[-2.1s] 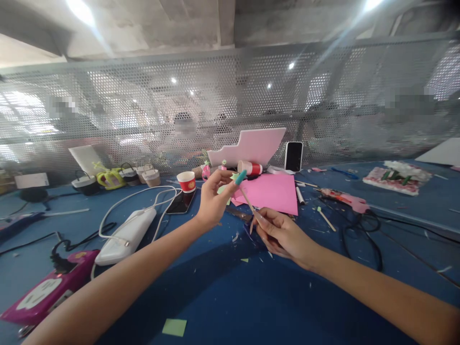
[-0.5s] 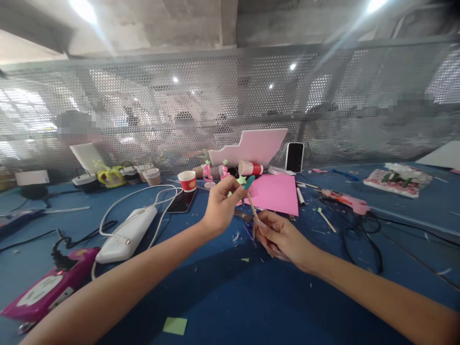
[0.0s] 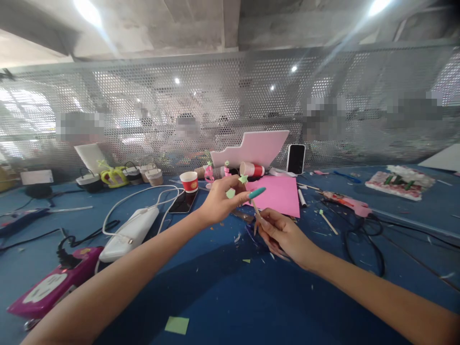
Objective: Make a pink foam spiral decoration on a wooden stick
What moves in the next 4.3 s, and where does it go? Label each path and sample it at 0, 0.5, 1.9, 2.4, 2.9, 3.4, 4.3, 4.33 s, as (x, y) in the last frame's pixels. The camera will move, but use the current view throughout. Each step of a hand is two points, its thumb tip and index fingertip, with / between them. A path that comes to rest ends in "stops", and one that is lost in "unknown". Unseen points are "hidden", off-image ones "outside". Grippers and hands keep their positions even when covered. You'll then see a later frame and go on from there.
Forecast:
wooden stick with green star tip: (254, 205) (252, 205) (258, 209) (257, 208) (264, 201) (268, 201) (258, 214) (259, 214)
pink foam spiral strip: hidden hidden hidden hidden (245, 189) (255, 199) (270, 207) (270, 207)
left hand: (254, 193)/(245, 197) (249, 185)/(244, 198) (260, 200)/(251, 201) (260, 197)/(249, 197) (254, 199)/(254, 180) (262, 217)/(267, 188) (263, 208)/(265, 193) (264, 208)/(265, 194)
right hand: (257, 219)/(258, 227) (258, 219)/(258, 226) (260, 219)/(263, 232) (262, 217)/(264, 229) (262, 210)/(257, 216) (263, 213)/(271, 216) (252, 228)/(251, 228) (252, 227)/(251, 227)

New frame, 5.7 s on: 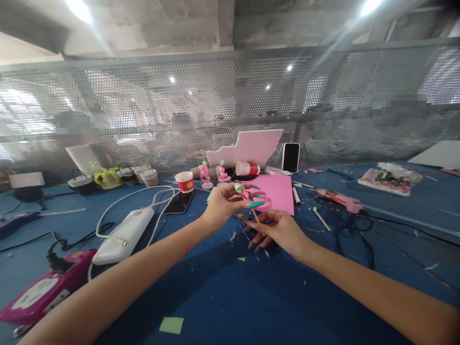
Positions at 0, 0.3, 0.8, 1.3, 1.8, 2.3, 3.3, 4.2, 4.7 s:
wooden stick with green star tip: (254, 212) (251, 212) (255, 207) (259, 203) (247, 219) (260, 202) (253, 221) (250, 213) (251, 211)
pink foam spiral strip: (257, 199) (253, 195) (248, 193) (256, 191) (239, 203) (256, 199) (244, 201) stops
left hand: (256, 203)/(251, 189) (256, 200)/(250, 187) (255, 203)/(254, 190) (255, 203)/(261, 188) (259, 210)/(261, 186) (251, 206)/(262, 192) (263, 214)/(259, 201) (259, 212)/(260, 204) (264, 219)/(265, 207)
right hand: (248, 223)/(254, 227) (246, 227)/(251, 230) (252, 219)/(256, 224) (255, 213)/(264, 219) (245, 232)/(253, 235) (256, 215)/(265, 219) (246, 236)/(251, 233) (247, 229)/(243, 228) (248, 225)/(251, 227)

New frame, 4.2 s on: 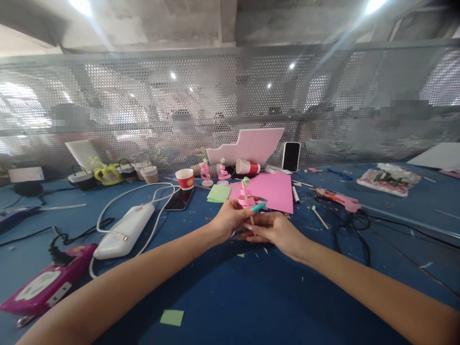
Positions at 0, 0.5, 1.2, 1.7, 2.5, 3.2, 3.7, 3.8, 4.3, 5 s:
left hand: (259, 209)/(260, 202) (263, 216)/(264, 205) (253, 200)/(256, 188) (257, 204)/(259, 191) (259, 200)/(252, 200) (257, 194)/(257, 189) (256, 202)/(258, 177) (254, 205)/(260, 177) (253, 202)/(254, 187) (259, 200)/(256, 205)
right hand: (246, 226)/(243, 225) (248, 222)/(251, 225) (245, 229)/(254, 234) (248, 223)/(258, 224) (248, 223)/(258, 225) (250, 219)/(258, 224) (248, 222)/(253, 229) (247, 223)/(253, 231) stops

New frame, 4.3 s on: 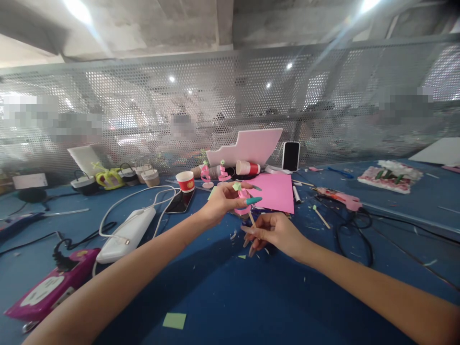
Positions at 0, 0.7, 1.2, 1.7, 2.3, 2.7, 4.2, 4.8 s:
wooden stick with green star tip: (249, 213) (251, 215) (255, 205) (257, 202) (249, 208) (246, 217) (252, 213) (257, 205)
pink foam spiral strip: (243, 201) (245, 208) (247, 191) (249, 189) (241, 195) (242, 209) (249, 207) (249, 194)
left hand: (252, 203)/(254, 188) (259, 201)/(256, 205) (248, 209)/(262, 188) (238, 195)/(246, 187) (236, 193)/(253, 185) (240, 204)/(251, 195) (260, 197)/(256, 201) (251, 203)/(259, 180)
right hand: (246, 229)/(252, 236) (244, 233)/(253, 234) (250, 220)/(252, 226) (253, 217)/(254, 225) (251, 225)/(253, 234) (246, 235)/(253, 245) (245, 230)/(252, 236) (253, 219)/(257, 228)

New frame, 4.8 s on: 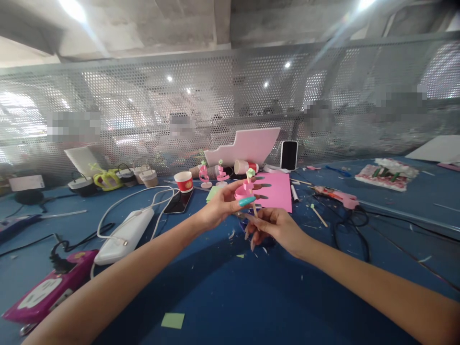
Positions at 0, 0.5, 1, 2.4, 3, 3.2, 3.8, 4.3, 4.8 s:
wooden stick with green star tip: (254, 204) (250, 210) (247, 213) (248, 211) stops
pink foam spiral strip: (246, 194) (245, 198) (243, 202) (239, 212) (236, 209) (238, 209) (236, 208) (236, 208) (240, 207)
left hand: (248, 203)/(256, 180) (250, 196)/(253, 188) (255, 192)/(257, 182) (241, 203)/(241, 202) (241, 202)/(240, 202) (242, 202)/(243, 201) (240, 201)/(239, 201) (238, 202)/(236, 203) (242, 202)/(242, 201)
right hand: (250, 219)/(254, 227) (245, 224)/(250, 232) (243, 230)/(249, 237) (252, 223)/(257, 231) (249, 219)/(254, 230) (251, 223)/(264, 227) (253, 222)/(259, 230) (252, 220)/(256, 226) (253, 222)/(262, 224)

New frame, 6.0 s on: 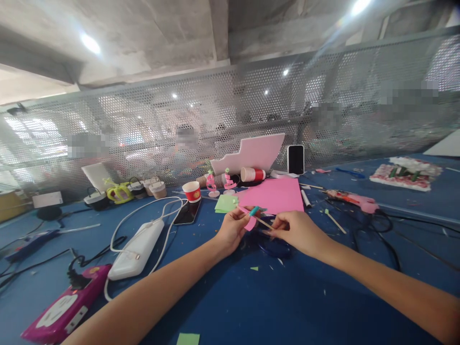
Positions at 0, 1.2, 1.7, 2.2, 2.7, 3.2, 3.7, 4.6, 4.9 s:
wooden stick with green star tip: (259, 219) (260, 220) (260, 223) (252, 214) (240, 210) stops
pink foam spiral strip: (249, 219) (251, 220) (248, 215) (243, 210) (231, 204) (231, 202) (232, 199) (229, 199) (233, 203)
left hand: (256, 215)/(255, 209) (260, 217)/(260, 214) (262, 218)/(261, 219) (250, 212)/(252, 209) (243, 206)/(243, 202) (244, 207)/(242, 203) (241, 203)/(238, 197) (243, 207)/(238, 199) (242, 207)/(242, 203)
right hand: (267, 232)/(273, 236) (264, 229)/(268, 238) (260, 234)/(264, 235) (251, 226)/(259, 222) (241, 220)/(246, 220) (242, 218)/(248, 219) (243, 212)/(246, 217) (242, 214)/(244, 219) (241, 216)/(245, 221)

